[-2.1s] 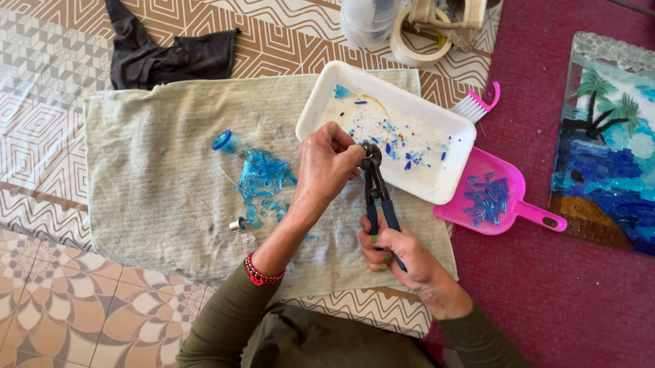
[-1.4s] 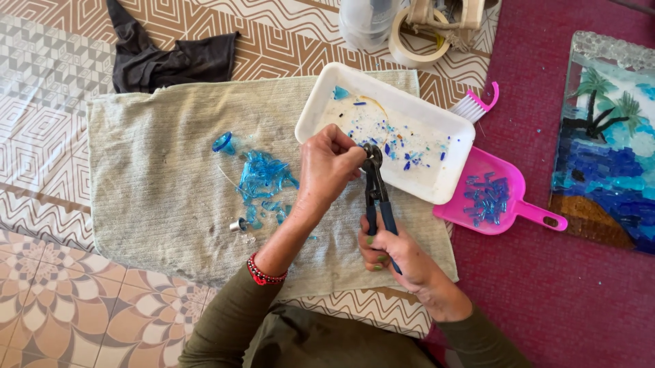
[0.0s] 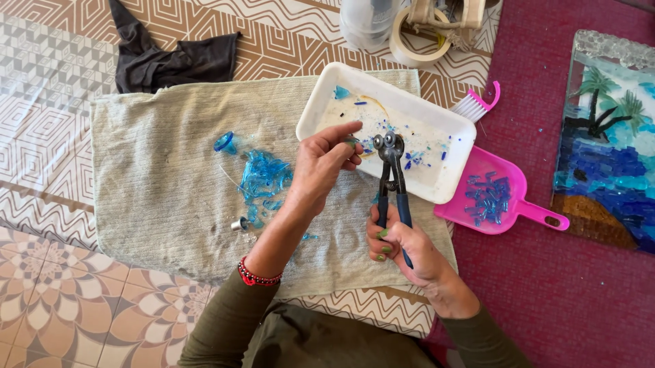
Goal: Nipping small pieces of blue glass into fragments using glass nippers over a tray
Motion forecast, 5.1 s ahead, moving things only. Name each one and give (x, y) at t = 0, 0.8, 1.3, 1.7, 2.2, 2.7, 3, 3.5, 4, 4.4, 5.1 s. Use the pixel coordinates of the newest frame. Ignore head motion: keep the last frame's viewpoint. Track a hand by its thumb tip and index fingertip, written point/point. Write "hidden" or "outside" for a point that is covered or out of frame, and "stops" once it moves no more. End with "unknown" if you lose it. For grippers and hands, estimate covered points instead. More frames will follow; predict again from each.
wheeled glass nippers with blue handles: (392, 178) (389, 178) (377, 184) (378, 184) (376, 185) (376, 185) (375, 185) (383, 182) (382, 184) (381, 185) (467, 168)
small blue glass shard: (353, 141) (355, 139) (359, 142) (360, 144) (358, 146) (357, 146) (357, 147) (360, 145) (367, 145) (367, 146) (377, 198)
left hand: (350, 148)/(360, 130) (357, 138)/(353, 137) (354, 140)/(353, 142) (356, 144)/(355, 144) (354, 145)/(355, 145) (354, 145)/(354, 145) (352, 146)/(354, 145) (354, 148)/(353, 144) (359, 148)/(356, 146) (360, 150)/(358, 148) (399, 145)/(398, 140)
right hand: (381, 235)/(372, 216) (380, 240)/(370, 219) (377, 247)/(363, 225) (379, 249)/(361, 227) (377, 247)/(367, 231) (376, 247)/(365, 231) (371, 245)/(367, 232) (378, 240)/(369, 225) (376, 246)/(364, 225) (370, 246)/(362, 225) (426, 222)/(427, 199)

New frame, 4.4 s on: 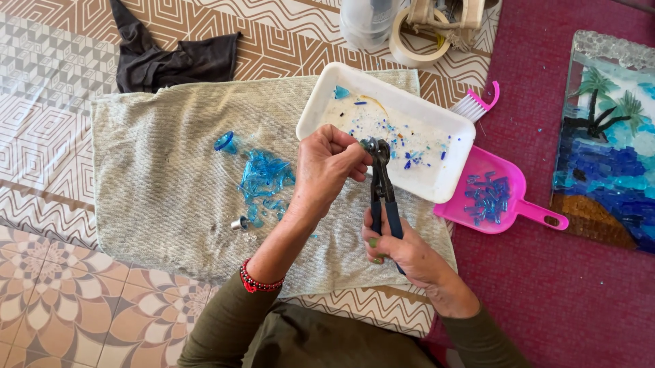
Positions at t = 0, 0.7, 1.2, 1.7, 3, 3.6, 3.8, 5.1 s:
wheeled glass nippers with blue handles: (381, 184) (466, 167) (507, 180) (465, 171) (415, 172) (448, 172) (451, 172) (430, 170)
small blue glass shard: (367, 145) (377, 196) (379, 195) (381, 193) hidden (398, 203) (400, 206) (382, 198)
left hand: (360, 149)/(358, 148) (399, 144)/(398, 139) (389, 178)/(386, 175) (373, 200)/(375, 199) (374, 180)/(379, 177) (386, 213)/(392, 214) (390, 217)/(394, 215) (378, 200)/(382, 200)
right hand: (370, 245)/(362, 224) (426, 221)/(427, 198) (451, 239)/(454, 206) (426, 230)/(428, 200) (387, 228)/(387, 210) (393, 210)/(411, 201) (394, 212)/(412, 202) (391, 218)/(404, 203)

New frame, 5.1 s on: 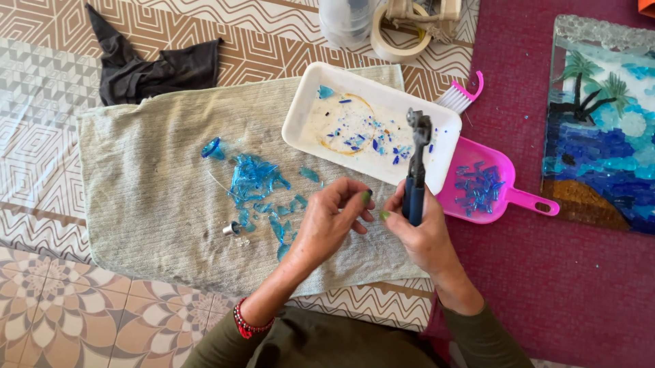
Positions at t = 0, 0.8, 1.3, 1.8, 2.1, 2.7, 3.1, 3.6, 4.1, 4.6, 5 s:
wheeled glass nippers with blue handles: (418, 164) (371, 183) (370, 185) (366, 188) (367, 187) (369, 186) (367, 187) (384, 176) (381, 176) (373, 183) (373, 185)
small blue glass shard: (368, 194) (345, 148) (345, 150) (345, 154) (345, 153) (348, 152) (349, 152) (347, 152) (348, 152) (346, 151) (342, 147)
left hand: (367, 196)/(372, 196) (341, 154)/(340, 143) (343, 155)/(346, 143) (340, 158)/(343, 148) (342, 158)/(345, 148) (344, 157)/(347, 148) (345, 159)/(348, 149) (345, 160)/(348, 142) (345, 156)/(346, 147) (341, 151)/(344, 146) (334, 145)/(341, 141)
right hand: (382, 214)/(393, 197) (373, 244)/(360, 220) (377, 246)/(361, 221) (377, 250)/(355, 226) (376, 250)/(354, 231) (371, 242)/(362, 228) (363, 244)/(362, 231) (379, 233)/(372, 217) (375, 236)/(367, 218) (375, 249)/(361, 225) (375, 251)/(359, 227)

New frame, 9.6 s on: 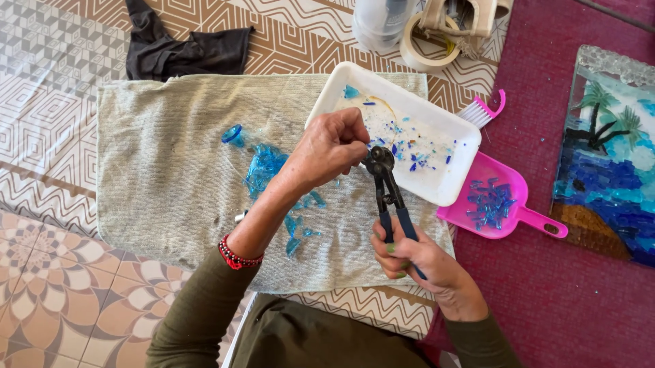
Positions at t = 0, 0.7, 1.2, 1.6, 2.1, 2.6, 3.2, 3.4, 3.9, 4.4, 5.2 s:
wheeled glass nippers with blue handles: (386, 188) (383, 189) (408, 180) (397, 184) (396, 187) (396, 186) (396, 183) (400, 181) (403, 180) (394, 172) (422, 174)
left hand: (360, 150)/(370, 145) (357, 152)/(368, 149) (372, 140)/(371, 142) (372, 133)/(367, 139) (369, 136)/(368, 140) (370, 138)/(370, 141) (371, 138)/(371, 142) (372, 139)/(372, 141) (366, 135)/(364, 136) (509, 170)/(515, 156) (310, 194)/(315, 193)
right hand: (386, 250)/(377, 236) (386, 251)/(376, 239) (407, 240)/(389, 223) (401, 252)/(381, 229) (400, 255)/(379, 230) (399, 254)/(377, 230) (390, 243)/(384, 231) (398, 243)/(387, 227) (401, 244)/(384, 227) (411, 228)/(396, 207) (406, 243)/(391, 210)

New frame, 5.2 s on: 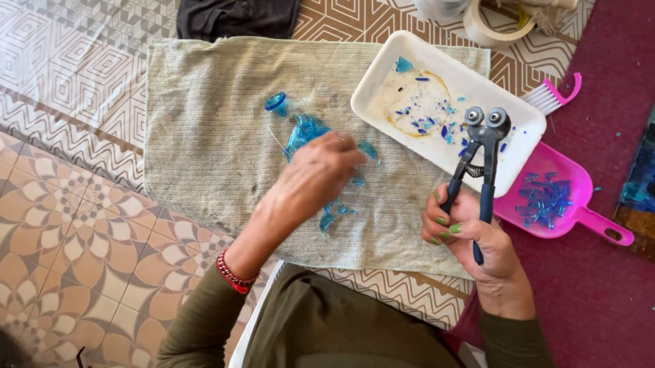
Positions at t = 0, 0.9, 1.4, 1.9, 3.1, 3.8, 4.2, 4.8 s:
wheeled glass nippers with blue handles: (478, 162) (451, 167) (445, 168) (442, 170) (439, 171) stops
teal-blue glass shard: (368, 150) (425, 129) (436, 127) stops
left hand: (350, 172)/(356, 172) (422, 144)/(415, 129) (430, 141)/(423, 130) (424, 133)/(427, 128) stops
right hand: (451, 233)/(436, 197) (433, 238)/(423, 205) (431, 242)/(417, 208) (430, 243)/(415, 210) (425, 240)/(414, 214) (420, 235)/(415, 214) stops

